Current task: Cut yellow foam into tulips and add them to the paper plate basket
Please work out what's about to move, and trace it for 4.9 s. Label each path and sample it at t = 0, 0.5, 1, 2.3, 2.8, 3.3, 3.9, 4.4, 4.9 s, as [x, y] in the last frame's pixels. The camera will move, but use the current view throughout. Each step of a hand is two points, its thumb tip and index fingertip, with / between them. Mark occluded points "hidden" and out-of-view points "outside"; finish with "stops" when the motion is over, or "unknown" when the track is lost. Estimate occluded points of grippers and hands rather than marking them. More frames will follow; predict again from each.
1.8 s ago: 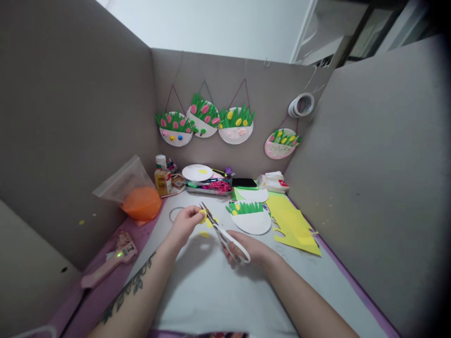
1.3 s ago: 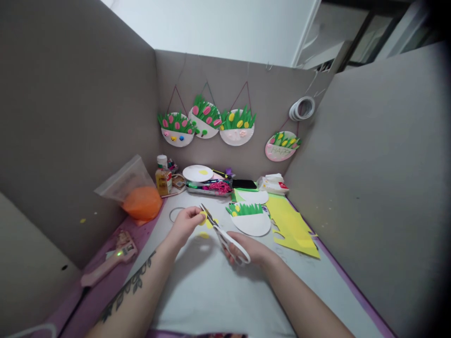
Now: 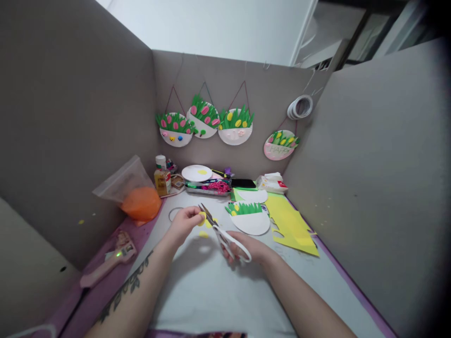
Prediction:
white-handled scissors: [222, 233] [223, 234] [222, 233] [290, 220] stops
yellow foam tulip cutout: [202, 218] [202, 218] [202, 219] [207, 216] [211, 219] [215, 221] [215, 221] [208, 219] [198, 213]
left hand: [205, 216]/[202, 221] [206, 217]/[201, 222] [205, 218]/[201, 223] [209, 215]/[209, 217] [210, 216]/[210, 218] [211, 220]/[212, 222] [213, 221]/[213, 224] [206, 220]/[206, 222] [198, 212]/[197, 214]
right hand: [226, 249]/[224, 248] [228, 255]/[225, 249] [229, 256]/[227, 248] [231, 219]/[231, 215] [214, 219]/[215, 225] [218, 219]/[218, 224] [217, 218]/[219, 224] [213, 224]/[211, 227] [210, 230]/[207, 228]

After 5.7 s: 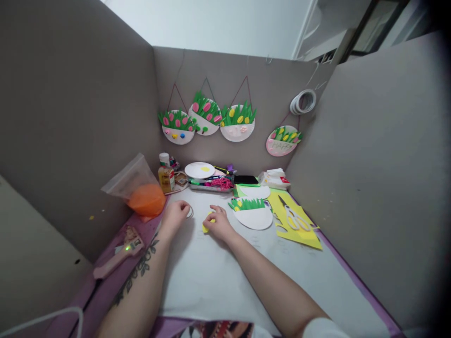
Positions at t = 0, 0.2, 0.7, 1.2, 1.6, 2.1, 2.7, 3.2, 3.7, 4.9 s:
left hand: [190, 207]/[191, 209] [187, 212]/[187, 214] [188, 214]/[187, 215] [203, 220]/[210, 218] [203, 223]/[211, 221] [203, 224]/[210, 221] [203, 224]/[211, 223] [206, 212]/[208, 213] [206, 213]/[208, 216] [213, 214]/[214, 211]
right hand: [207, 222]/[207, 223] [205, 226]/[206, 224] [225, 212]/[221, 209] [217, 219]/[217, 214] [216, 220]/[216, 215] [219, 217]/[219, 216] [227, 212]/[226, 212] [226, 213]/[223, 211] [230, 214]/[227, 213] [221, 215]/[219, 211]

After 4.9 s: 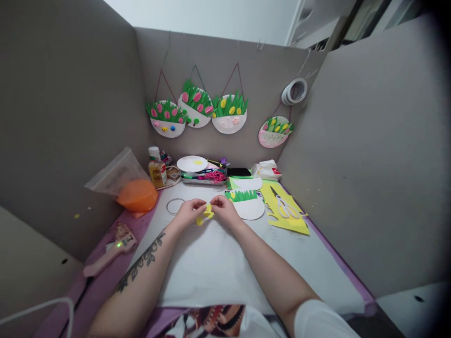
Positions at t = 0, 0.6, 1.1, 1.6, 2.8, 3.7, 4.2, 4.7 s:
left hand: [205, 207]/[207, 204] [205, 206]/[207, 204] [206, 204]/[206, 203] [198, 199]/[198, 202] [198, 201]/[199, 204] [200, 202]/[199, 204] [202, 206]/[203, 207] [204, 207]/[204, 208]

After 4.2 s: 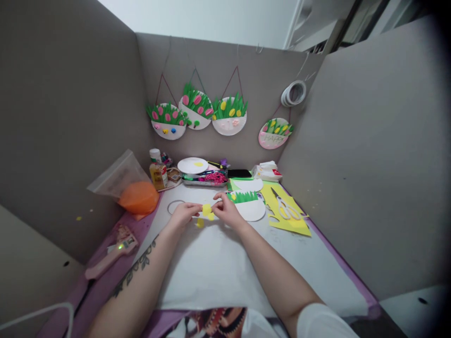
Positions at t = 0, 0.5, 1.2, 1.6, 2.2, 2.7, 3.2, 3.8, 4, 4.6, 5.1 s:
small yellow foam petal: [209, 209] [210, 209] hidden hidden hidden hidden hidden [217, 200] [217, 201] [212, 205] hidden
right hand: [214, 210]/[214, 201] [216, 208]/[216, 200] [214, 207]/[212, 204] [214, 208]/[210, 209] [210, 205]/[213, 209] [211, 205]/[212, 209] [212, 206]/[213, 209] [224, 200]/[222, 203] [224, 200]/[223, 203] [217, 204]/[216, 207] [211, 208]/[208, 201]

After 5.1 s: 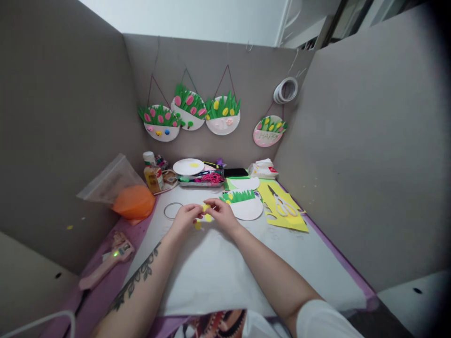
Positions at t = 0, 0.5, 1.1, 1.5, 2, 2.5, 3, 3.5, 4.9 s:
right hand: [207, 209]/[204, 203] [210, 206]/[208, 206] [210, 208]/[208, 209] [208, 207]/[208, 205] [210, 205]/[209, 207] stops

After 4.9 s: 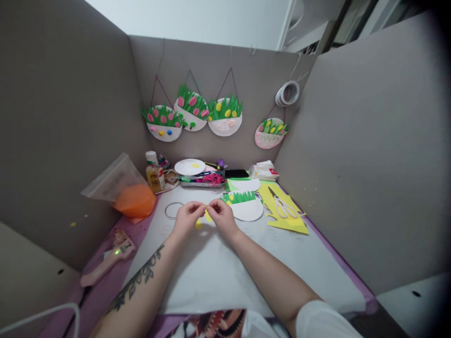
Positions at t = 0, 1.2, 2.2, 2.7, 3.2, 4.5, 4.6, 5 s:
left hand: [206, 207]/[205, 208] [206, 206]/[206, 208] [205, 206]/[205, 210] [200, 203]/[200, 206] [203, 207]/[203, 211] [201, 209]/[202, 213] [200, 209]/[202, 214] [196, 211]/[197, 213]

